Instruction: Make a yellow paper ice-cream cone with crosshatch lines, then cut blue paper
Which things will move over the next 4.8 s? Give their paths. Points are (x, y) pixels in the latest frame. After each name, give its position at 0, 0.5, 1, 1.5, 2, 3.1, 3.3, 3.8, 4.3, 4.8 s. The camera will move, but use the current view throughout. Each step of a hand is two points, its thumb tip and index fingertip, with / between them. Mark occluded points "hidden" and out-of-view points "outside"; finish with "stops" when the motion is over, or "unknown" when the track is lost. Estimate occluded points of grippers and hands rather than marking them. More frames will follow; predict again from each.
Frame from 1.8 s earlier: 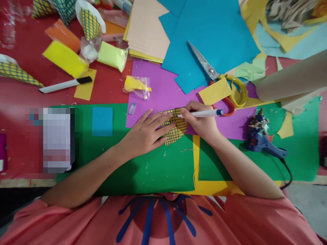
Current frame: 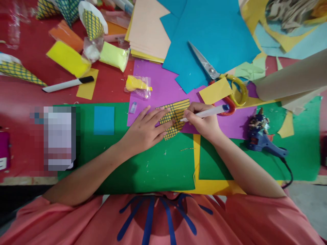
yellow crosshatched paper piece: (173, 118) (172, 115) (172, 115) (172, 115) (173, 128) (173, 129) (173, 125) (172, 126) (172, 125) (171, 119)
white marker with blue end: (205, 113) (204, 114) (201, 116) (199, 117) (210, 113) (202, 112) (213, 113) (198, 114) (199, 114) (206, 112)
right hand: (183, 112)/(194, 120) (183, 111)/(192, 120) (182, 114)/(191, 122) (181, 119)/(191, 127) (189, 105)/(192, 115) (181, 111)/(190, 119) (192, 104)/(195, 114) (175, 110)/(183, 116) (179, 114)/(188, 122) (182, 108)/(186, 114)

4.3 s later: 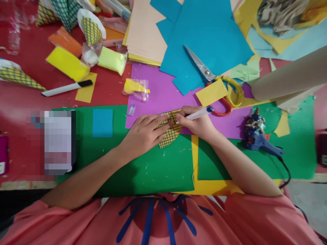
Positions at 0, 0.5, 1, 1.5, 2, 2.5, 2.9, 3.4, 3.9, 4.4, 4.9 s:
yellow crosshatched paper piece: (170, 127) (168, 120) (168, 120) (168, 121) (167, 117) (167, 117) (167, 117) (169, 127) (170, 131) stops
white marker with blue end: (196, 115) (202, 113) (195, 115) (201, 114) (197, 115) (197, 115) (197, 115) (202, 112) (197, 113) stops
left hand: (164, 134)/(171, 125) (162, 132)/(170, 118) (163, 133)/(171, 123) (162, 132)/(170, 123) (160, 131)/(170, 122) (160, 131)/(170, 123) (160, 131)/(170, 122) (163, 137)/(174, 127) (164, 139)/(176, 130) stops
right hand: (176, 116)/(185, 123) (179, 109)/(183, 115) (176, 112)/(183, 118) (180, 112)/(189, 120) (176, 112)/(184, 119) (178, 115)/(188, 121) (180, 115)/(188, 122) (182, 107)/(188, 116) (178, 110)/(184, 117) (179, 111)/(188, 119) (179, 115)/(189, 121)

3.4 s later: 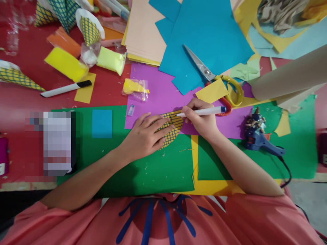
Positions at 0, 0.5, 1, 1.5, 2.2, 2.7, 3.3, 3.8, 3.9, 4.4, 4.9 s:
white marker with blue end: (202, 112) (197, 113) (197, 113) (197, 114) (196, 114) (197, 114) (196, 114) (204, 110) (206, 108) (201, 113) (196, 113)
right hand: (182, 107)/(188, 116) (178, 110)/(184, 117) (179, 111)/(187, 119) (179, 115)/(188, 121) (174, 111)/(179, 116) (177, 113)/(187, 120) (179, 117)/(189, 123) (183, 111)/(189, 120) (192, 99)/(189, 112) (179, 107)/(188, 113) (177, 110)/(185, 114)

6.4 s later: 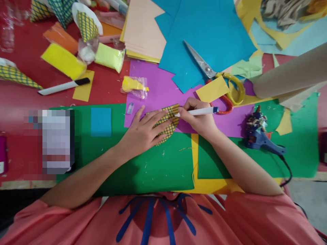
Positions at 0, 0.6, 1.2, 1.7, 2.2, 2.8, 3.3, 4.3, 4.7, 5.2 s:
yellow crosshatched paper piece: (166, 123) (166, 123) (166, 124) (164, 132) stops
white marker with blue end: (197, 112) (198, 111) (204, 110) (197, 113) (195, 113) (197, 112) (197, 114) (200, 110) stops
left hand: (164, 134)/(172, 121) (164, 134)/(172, 122) (164, 135)/(173, 122) (165, 139)/(177, 128) (165, 138)/(176, 128) stops
right hand: (178, 108)/(188, 115) (180, 114)/(191, 118) (184, 107)/(194, 114) (176, 109)/(185, 117) (177, 109)/(187, 117) (179, 112)/(190, 118) (179, 118)/(190, 121) (177, 106)/(185, 114) (175, 107)/(185, 114) (177, 109)/(189, 116)

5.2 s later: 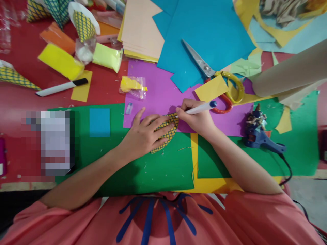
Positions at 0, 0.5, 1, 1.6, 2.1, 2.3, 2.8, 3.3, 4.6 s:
white marker with blue end: (197, 109) (196, 110) (196, 111) (200, 108) (199, 108) (200, 107) (198, 108) (210, 106) (201, 98)
clear marker cap: (129, 109) (129, 109) (129, 109) (129, 109) (129, 109) (129, 109) (129, 109) (129, 109) (167, 103)
left hand: (165, 138)/(174, 126) (165, 138)/(174, 126) (165, 138)/(172, 127) (165, 138)/(176, 126) (165, 137)/(176, 126) (166, 138)/(175, 126) (166, 137)/(175, 125) (156, 128)/(168, 117) (166, 100)/(159, 100)
right hand: (176, 109)/(188, 115) (178, 114)/(190, 118) (179, 116)/(189, 120) (178, 104)/(187, 113) (179, 106)/(188, 114) (180, 108)/(189, 115) (180, 111)/(190, 117) (188, 98)/(188, 107) (205, 91)/(192, 96)

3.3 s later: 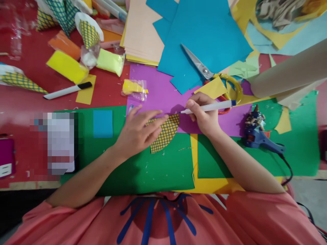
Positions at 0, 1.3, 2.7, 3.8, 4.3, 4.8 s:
yellow crosshatched paper piece: (163, 132) (163, 132) (163, 132) (163, 126) (163, 101) (165, 107)
white marker with blue end: (208, 107) (200, 100) (183, 110) (152, 66) stops
clear marker cap: (131, 109) (167, 104) (164, 113) (146, 87) (148, 85) (148, 85)
left hand: (157, 129)/(168, 118) (166, 102)/(160, 102) (156, 109)/(172, 102) (145, 97)/(153, 81) (145, 92)/(165, 94) (157, 103)/(167, 94)
right hand: (187, 100)/(187, 109) (203, 93)/(191, 98) (190, 108)/(184, 107) (180, 116)/(182, 116) (177, 121)/(172, 120) (174, 131)/(167, 128)

